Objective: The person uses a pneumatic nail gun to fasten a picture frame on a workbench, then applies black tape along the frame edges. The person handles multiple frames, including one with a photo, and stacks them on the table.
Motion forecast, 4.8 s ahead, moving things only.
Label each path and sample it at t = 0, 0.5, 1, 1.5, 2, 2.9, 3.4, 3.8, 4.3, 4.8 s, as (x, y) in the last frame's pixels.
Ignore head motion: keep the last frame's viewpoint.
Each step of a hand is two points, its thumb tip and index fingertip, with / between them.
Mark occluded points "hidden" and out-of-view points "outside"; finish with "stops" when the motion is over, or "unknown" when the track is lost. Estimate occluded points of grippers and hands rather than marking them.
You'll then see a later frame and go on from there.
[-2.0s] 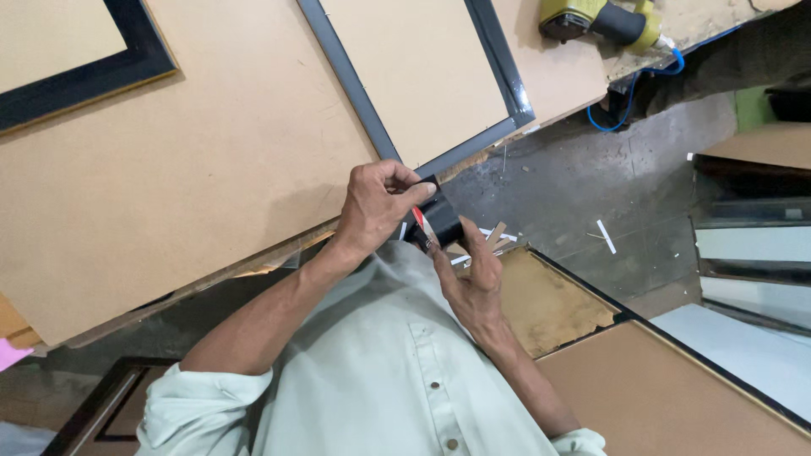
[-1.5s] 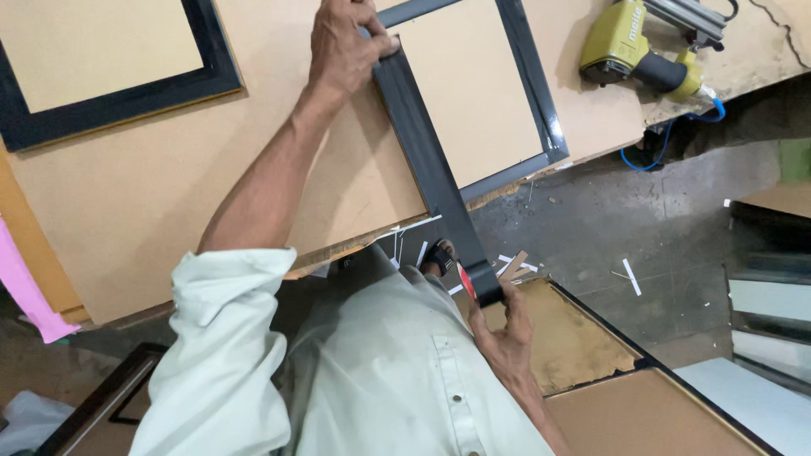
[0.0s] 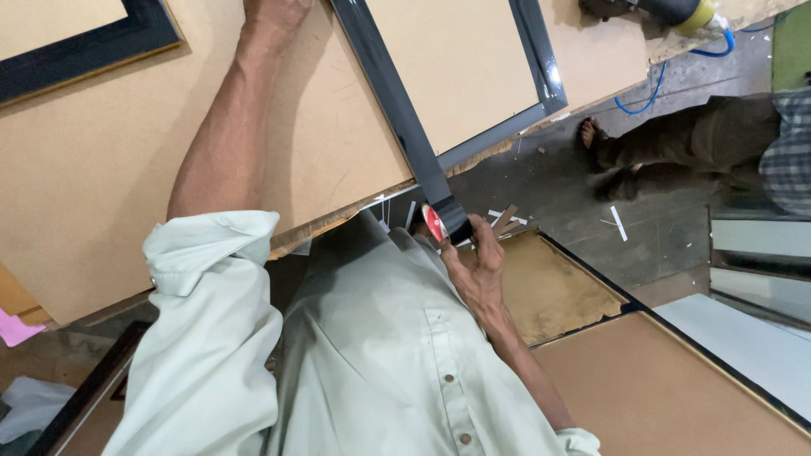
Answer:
black tape roll: (446, 222) (431, 212) (434, 205) (437, 202) (442, 216) (441, 210) (441, 208) (450, 213) (452, 211) (430, 212)
black utility knife: hidden hidden outside outside outside outside outside (564, 56) (473, 138) outside
right hand: (447, 240)/(459, 218) (438, 226)/(439, 168) (447, 228)/(441, 166) (450, 223)/(443, 163) (437, 236)/(467, 188) outside outside (602, 37)/(602, 1) (489, 139)/(479, 122) outside

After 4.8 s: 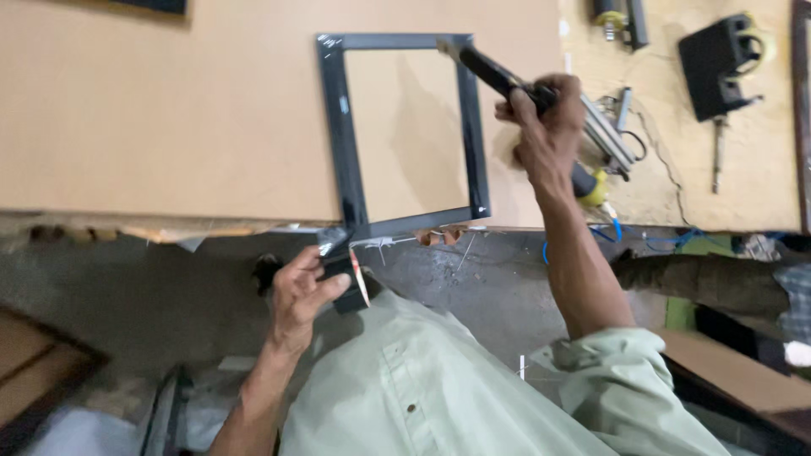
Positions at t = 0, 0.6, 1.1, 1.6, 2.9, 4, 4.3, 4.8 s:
black tape roll: (345, 279) (344, 176) (343, 98) (411, 265) (408, 283) (396, 277) (390, 272) (393, 263)
black-taped picture frame with photo of three women: (403, 133) (400, 117) (330, 125) stops
black utility knife: (494, 73) outside stops
left hand: (341, 281)/(342, 252) (396, 88)/(396, 70) (348, 79)/(359, 58) (426, 258)/(428, 234) (432, 80)/(423, 76) (429, 79)/(417, 74) (429, 82)/(416, 78) (397, 178)/(434, 137)
right hand: (515, 91)/(539, 77) (420, 142)/(470, 140) (323, 227)/(347, 212) (388, 286)/(426, 270) (391, 292)/(420, 281) (379, 295)/(408, 281) (377, 290)/(402, 278) (382, 285)/(411, 231)

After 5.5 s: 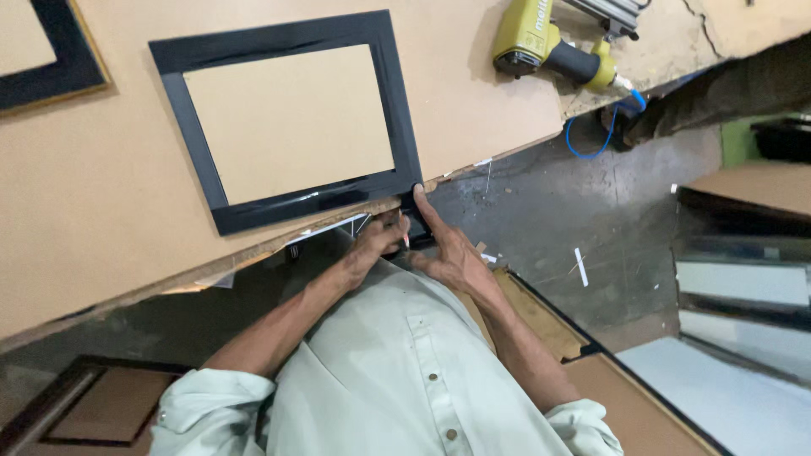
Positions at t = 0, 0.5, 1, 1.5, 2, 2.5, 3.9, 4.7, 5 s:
black tape roll: (417, 228) (411, 240) (411, 239) (408, 239) (409, 247) (411, 254) (291, 262) (369, 261) (370, 283)
black utility knife: hidden hidden hidden outside outside hidden (440, 7) hidden hidden
left hand: (414, 226)/(404, 211) (425, 236)/(406, 219) (429, 245)/(387, 209) (429, 242)/(389, 214) (416, 220)/(391, 198) (427, 255)/(405, 234) (293, 263)/(269, 238) (384, 272)/(358, 229) (367, 251)/(356, 242)
right hand: (417, 261)/(423, 187) (414, 216)/(392, 167) (389, 97)/(377, 43) (425, 214)/(388, 187) outside outside (486, 50)/outside (366, 294)/(394, 255) (366, 314)/(384, 285)

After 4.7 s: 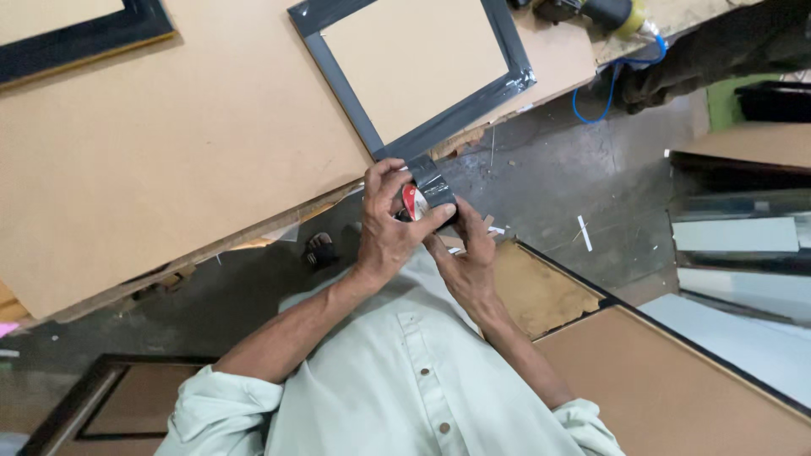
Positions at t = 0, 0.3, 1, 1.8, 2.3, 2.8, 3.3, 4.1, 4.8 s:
black tape roll: (428, 201) (430, 222) (429, 231) (425, 230) (418, 229) (402, 218) (394, 219) (399, 223) (424, 236)
left hand: (448, 207)/(416, 171) (427, 192)/(412, 186) (302, 1)/(292, 7) (298, 11)/(289, 18) unknown
right hand: (424, 235)/(451, 194) (427, 253)/(445, 222) (427, 251)/(441, 231) (425, 250)/(438, 225) (421, 246)/(430, 227) (399, 222)/(393, 164) (406, 233)/(391, 170) (409, 236)/(398, 172) (434, 270)/(434, 210)

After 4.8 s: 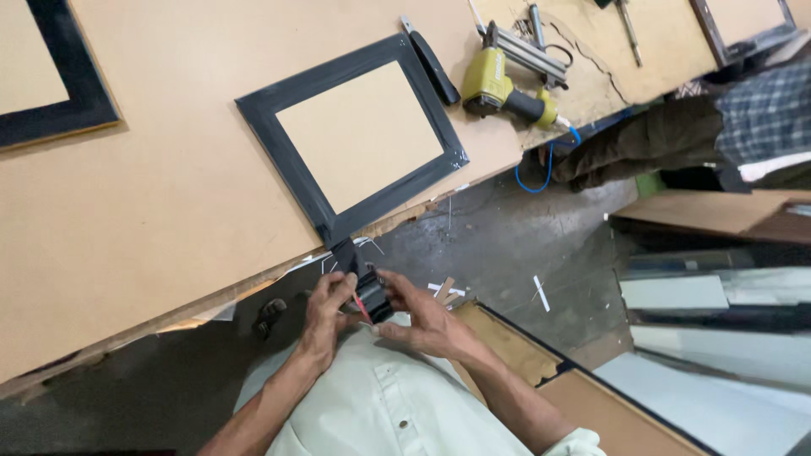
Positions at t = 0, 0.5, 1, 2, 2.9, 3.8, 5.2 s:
black tape roll: (371, 298) (384, 289) (391, 291) (391, 292) (353, 284) (319, 221) (256, 218)
black-taped picture frame with photo of three women: (355, 137) (355, 137) (355, 137) (355, 137) (355, 137) (375, 125) outside
black utility knife: (431, 63) (422, 51) (412, 216) (376, 209) outside stops
left hand: (351, 280)/(353, 278) (385, 284)/(374, 268) (391, 284)/(381, 272) (392, 286)/(383, 275) (356, 294)/(319, 268) (296, 212)/(294, 194) (221, 219)/(221, 185)
right hand: (379, 331)/(380, 273) (450, 70)/(445, 47) (439, 210)/(425, 198) (395, 219)/(380, 210) (416, 37)/(432, 5) (438, 84)/(431, 61) outside

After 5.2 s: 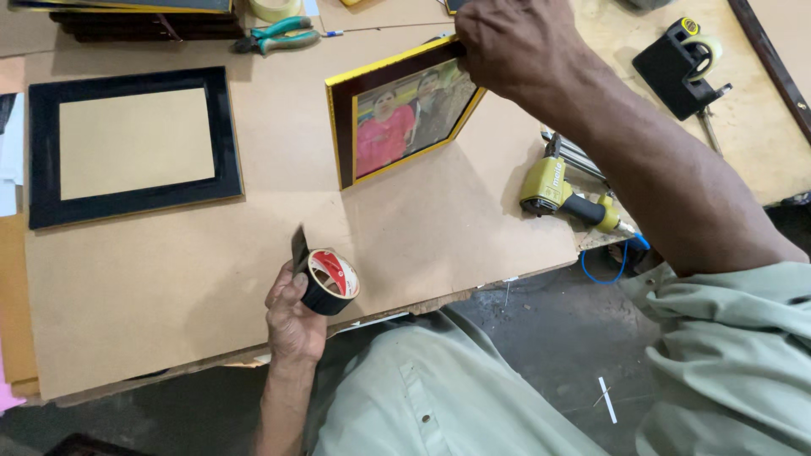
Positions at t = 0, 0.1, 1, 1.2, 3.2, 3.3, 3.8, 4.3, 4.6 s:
black tape roll: (327, 281) (332, 277) (342, 289) (327, 282) hidden (331, 240) (337, 240) (264, 323) (277, 341)
black-taped picture frame with photo of three women: (408, 117) (407, 113) (397, 63) (422, 100) (429, 149) stops
black-taped picture frame with pink portrait: outside outside outside outside hidden outside (567, 87) (491, 118) (468, 132)
left hand: (301, 280)/(306, 250) (306, 275)/(311, 250) (318, 289)/(318, 268) (302, 285)/(301, 259) (328, 227)/(313, 212) (331, 228)/(315, 208) (321, 249)/(320, 211) (248, 338)/(242, 304) (261, 353)/(245, 322)
right hand: (470, 62)/(479, 42) (455, 67)/(457, 39) (408, 3)/outside (484, 101)/(480, 94) unknown

